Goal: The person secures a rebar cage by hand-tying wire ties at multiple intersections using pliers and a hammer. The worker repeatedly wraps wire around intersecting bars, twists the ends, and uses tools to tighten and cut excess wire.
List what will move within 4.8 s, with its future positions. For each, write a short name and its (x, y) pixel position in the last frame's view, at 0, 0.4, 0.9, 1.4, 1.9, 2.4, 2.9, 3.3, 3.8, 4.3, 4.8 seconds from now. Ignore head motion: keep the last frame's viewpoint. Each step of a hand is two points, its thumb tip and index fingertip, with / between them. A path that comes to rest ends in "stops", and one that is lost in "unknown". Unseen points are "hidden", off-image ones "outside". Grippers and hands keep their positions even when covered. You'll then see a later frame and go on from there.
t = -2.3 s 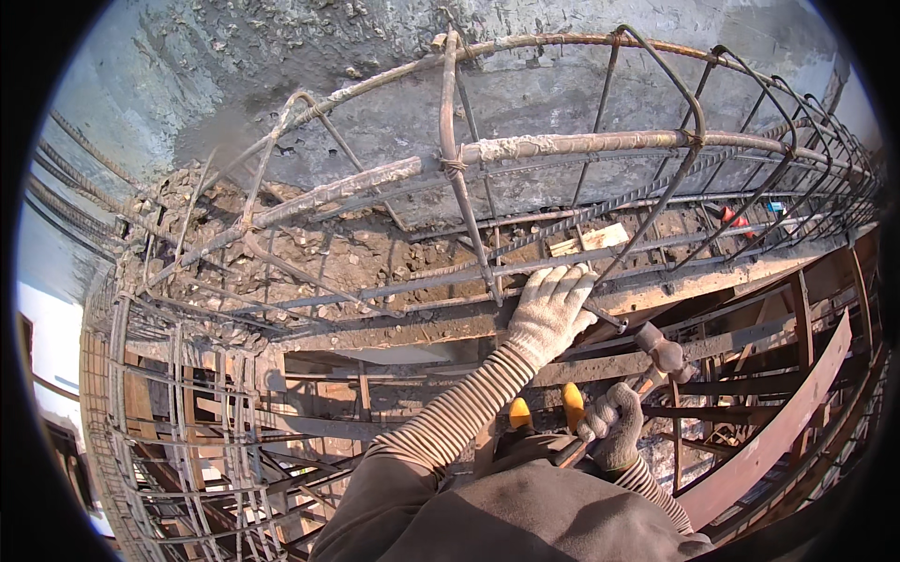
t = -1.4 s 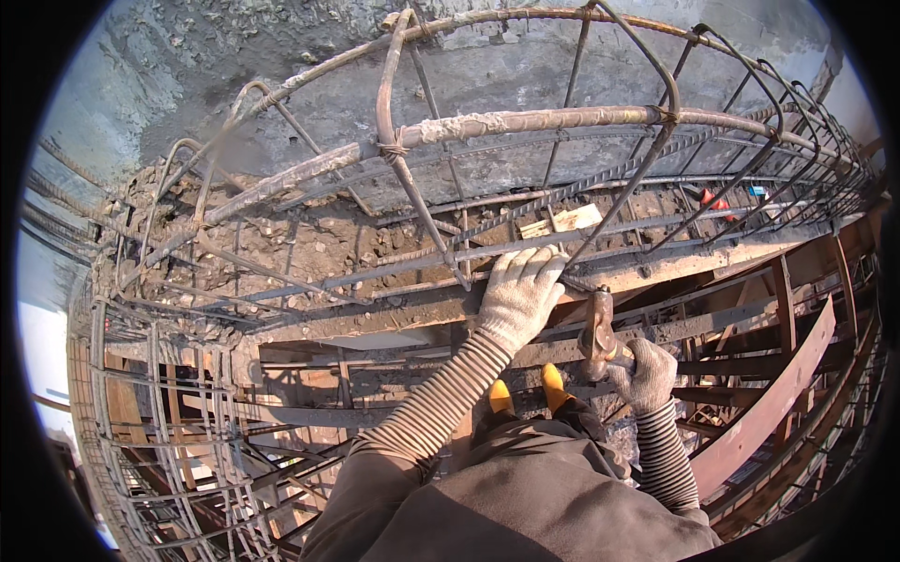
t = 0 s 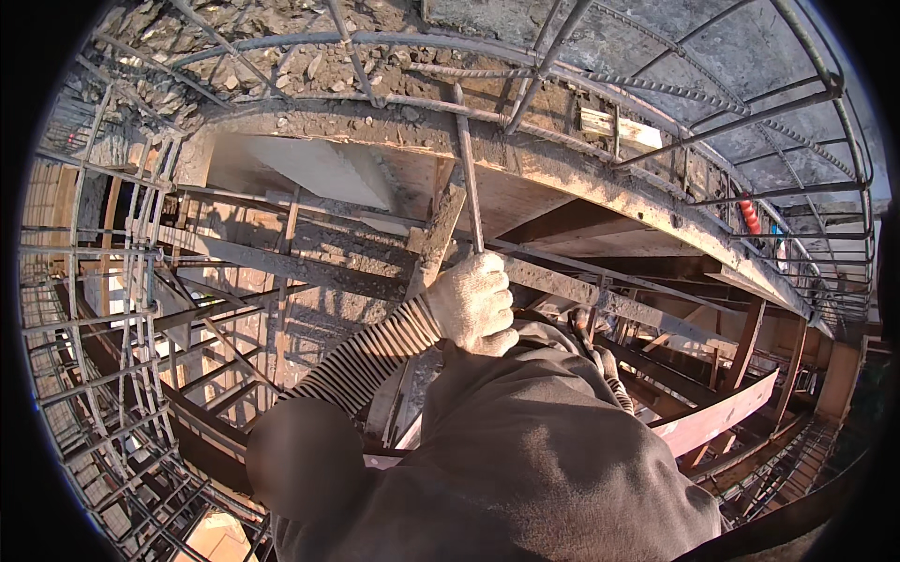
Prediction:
ball-peen hammer with orange and black handle: (585, 326) (585, 323) (585, 318) (585, 313) (364, 366) (268, 405) (296, 274) (501, 309) (561, 309) (558, 307) (551, 294)
short steel pry bar: (475, 225) (387, 161) (332, 112) (339, 127) (386, 113) (353, 111) (358, 109) (364, 104) (367, 114) (336, 128) (349, 118)
left hand: (516, 338)/(495, 320) (354, 304)/(388, 265) (237, 200)/(295, 183) (252, 210)/(311, 192) (283, 131)/(309, 133) (307, 108)/(321, 122) (290, 111)/(320, 120) (288, 117)/(318, 131) (288, 128)/(312, 155) (242, 176)/(285, 174) (280, 140)/(315, 152)
right hand: (584, 345)/(590, 349) (583, 347)/(589, 351) (582, 342)/(589, 345) (584, 325)/(592, 328) (393, 407)/(402, 348) (319, 402)/(321, 347) (341, 320)/(378, 261) (513, 349)/(547, 310) (567, 337)/(583, 320) (560, 328)/(568, 335) (549, 320)/(555, 315)

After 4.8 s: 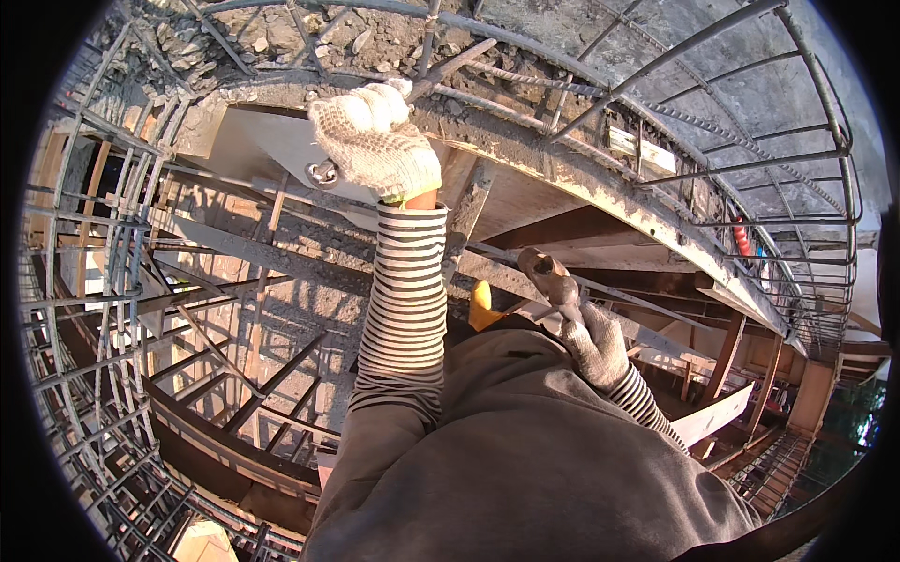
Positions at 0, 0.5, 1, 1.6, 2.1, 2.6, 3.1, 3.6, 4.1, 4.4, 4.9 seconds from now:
ball-peen hammer with orange and black handle: (565, 301) (472, 334) (379, 275) (367, 260) (396, 280) (507, 320) (580, 321) (528, 336) (326, 498) (556, 367) (682, 270)
short steel pry bar: (399, 101) (406, 104) (405, 98) (398, 94) (415, 91) (415, 94) (477, 117) (436, 103) (437, 96) (473, 146) (505, 210)
left hand: (317, 112)/(356, 132) (353, 80)/(345, 86) (350, 74)/(338, 75) (357, 69)/(341, 69) (365, 66)/(353, 64) (292, 112)/(345, 134) (386, 174)/(440, 156) (314, 118)/(364, 143) (334, 94)/(381, 106) (368, 222)/(420, 195) (367, 303)/(392, 314)
right hand: (565, 326)/(567, 322) (471, 321)/(484, 262) (426, 298)/(448, 242) (409, 282)/(446, 229) (413, 302)/(441, 228) (514, 362)/(526, 291) (584, 339)/(585, 322) (534, 378)/(558, 315) (391, 511)/(420, 450) (567, 411)/(589, 353) (681, 290)/(685, 295)

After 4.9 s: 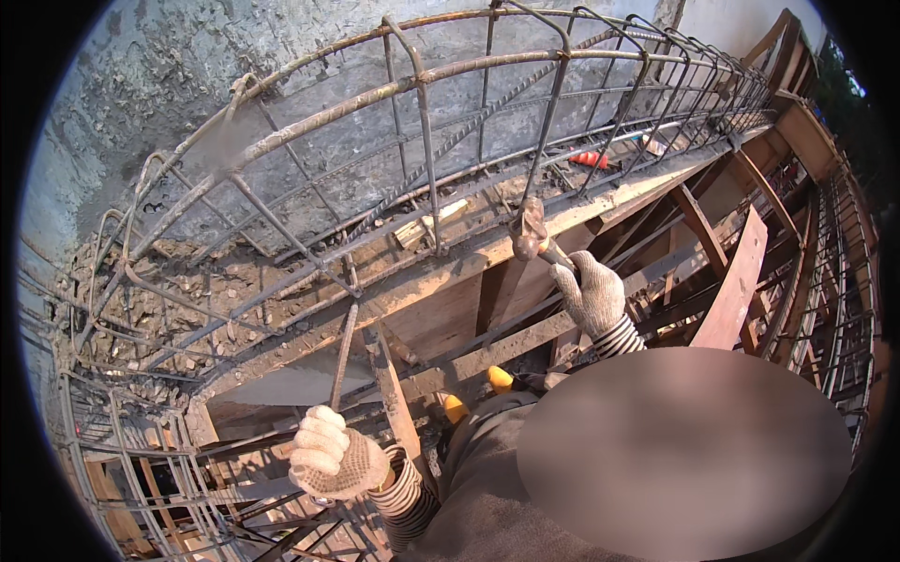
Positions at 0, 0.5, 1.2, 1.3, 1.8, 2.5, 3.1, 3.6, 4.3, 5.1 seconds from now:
ball-peen hammer with orange and black handle: (551, 251) (546, 180) (561, 204) stops
short steel pry bar: (339, 379) (334, 375) (336, 422) (337, 431) (352, 429) (343, 425) (398, 395) (423, 380) (404, 414) (475, 344)
left hand: (301, 471)/(328, 469) (291, 457)/(321, 461) (291, 474)/(323, 474) (295, 462)/(325, 466) (322, 428)/(330, 421) (340, 402)/(349, 388) (396, 372)/(410, 384) (417, 369)/(427, 380) (411, 393)/(418, 405) (314, 263)/(302, 245)
right hand: (557, 270)/(572, 265) (555, 197)/(566, 191) (362, 249)/(371, 240) (354, 254)/(367, 240) (362, 274)/(354, 256) (326, 323)/(325, 313) (314, 251)/(320, 228) (342, 202)/(336, 188) (314, 285)/(315, 265) (471, 348)/(476, 361)

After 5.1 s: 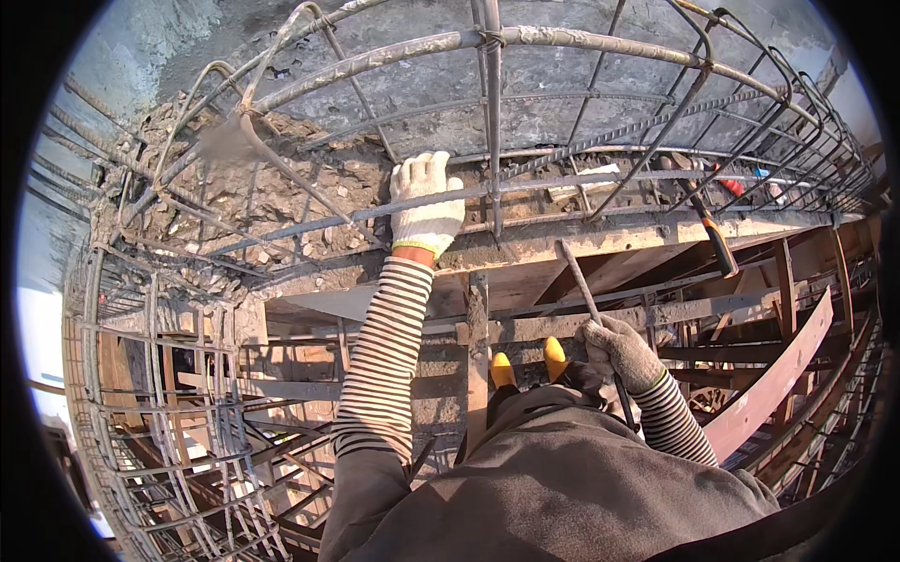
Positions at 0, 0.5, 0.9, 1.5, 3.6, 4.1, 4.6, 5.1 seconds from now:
short steel pry bar: (596, 320) (601, 322) (586, 297) (571, 268) (558, 260) (555, 265) (561, 269) (578, 264)
left hand: (459, 182)/(451, 159) (447, 174)/(435, 163) (445, 219)/(435, 209) (544, 216)/(567, 229) (443, 170)/(436, 172) (429, 184)/(426, 183) (438, 179)/(431, 176) (482, 224)/(461, 201)
right hand: (592, 323)/(590, 337) (600, 334)/(592, 342) (595, 311)/(583, 305) (586, 302)/(578, 305) (548, 276)/(567, 297) (552, 312)/(555, 296) (544, 285)/(557, 304) (590, 293)/(588, 295)

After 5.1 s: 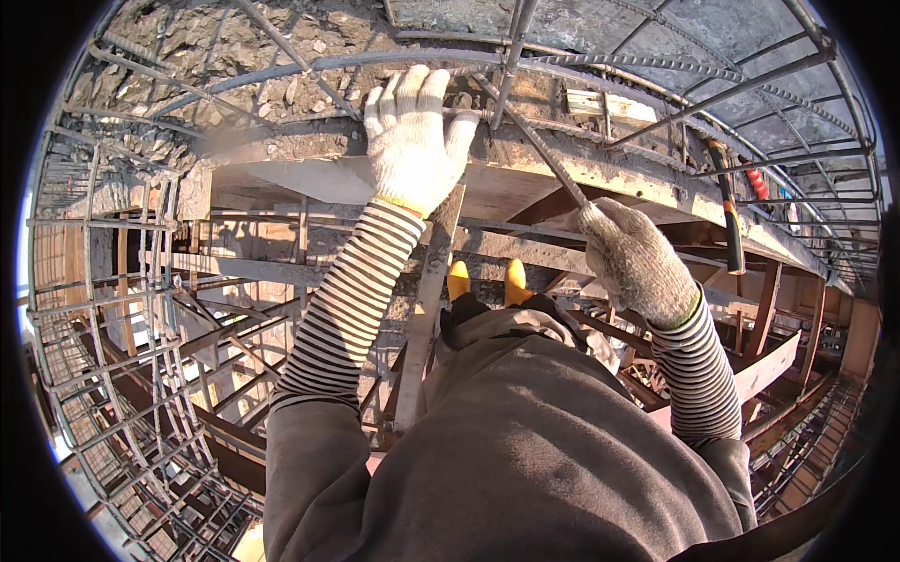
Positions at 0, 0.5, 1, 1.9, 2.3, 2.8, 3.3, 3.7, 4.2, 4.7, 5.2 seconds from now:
short steel pry bar: (574, 191) (609, 257) (483, 143) (448, 148) (551, 258) (530, 225) (524, 264) (523, 253) (547, 268) (561, 276) (569, 283)
left hand: (466, 116)/(446, 84) (612, 309)/(608, 294) (483, 120)/(506, 145) (448, 141)/(495, 151) (571, 283)/(580, 279) (547, 233)/(554, 239) (464, 115)/(438, 103) (425, 136)/(413, 101) (438, 125)/(416, 109) (424, 125)/(413, 98) (444, 99)/(409, 96)
right hand: (580, 230)/(576, 231) (626, 342)/(609, 344) (490, 186)/(479, 156) (486, 214)/(478, 176) (570, 334)/(567, 292) (561, 284)/(544, 248) (555, 314)/(549, 273) (554, 299)/(542, 261) (568, 306)/(559, 269) (582, 315)/(572, 278) (587, 318)/(577, 286)

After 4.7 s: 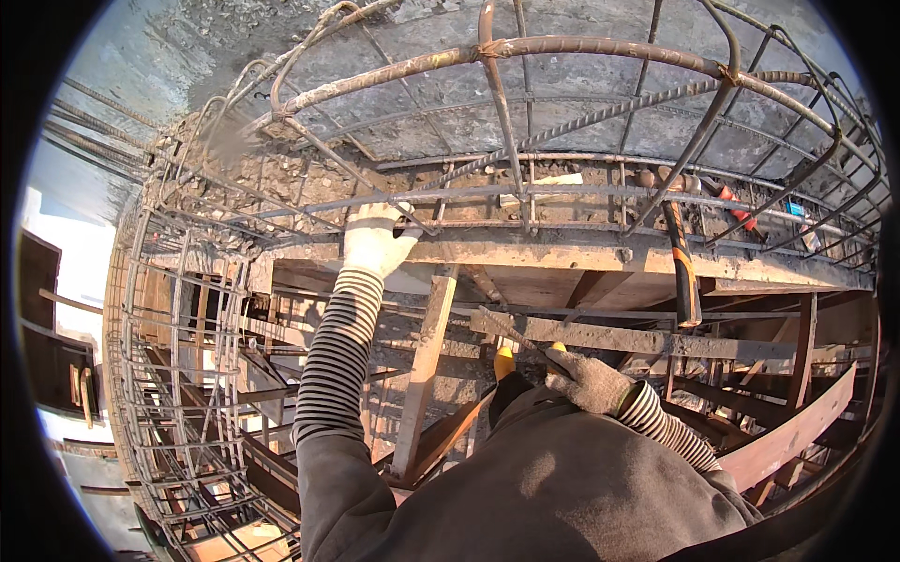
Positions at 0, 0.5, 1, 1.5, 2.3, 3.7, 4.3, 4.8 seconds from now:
short steel pry bar: (534, 347) (543, 353) (539, 339) (494, 292) (445, 254) (454, 255) (452, 280) (452, 243)
left hand: (410, 229)/(403, 209) (425, 206)/(405, 206) (412, 208)/(400, 206) (386, 280)/(365, 269) (440, 296)/(423, 280) (477, 269)/(497, 261) (465, 286)/(488, 278) (467, 267)/(477, 259)
right hand: (552, 382)/(550, 349) (557, 384)/(557, 356) (566, 380)/(559, 337) (515, 321)/(507, 294) (460, 289)/(456, 271) (477, 297)/(469, 284) (480, 306)/(471, 286) (467, 269)/(462, 249)

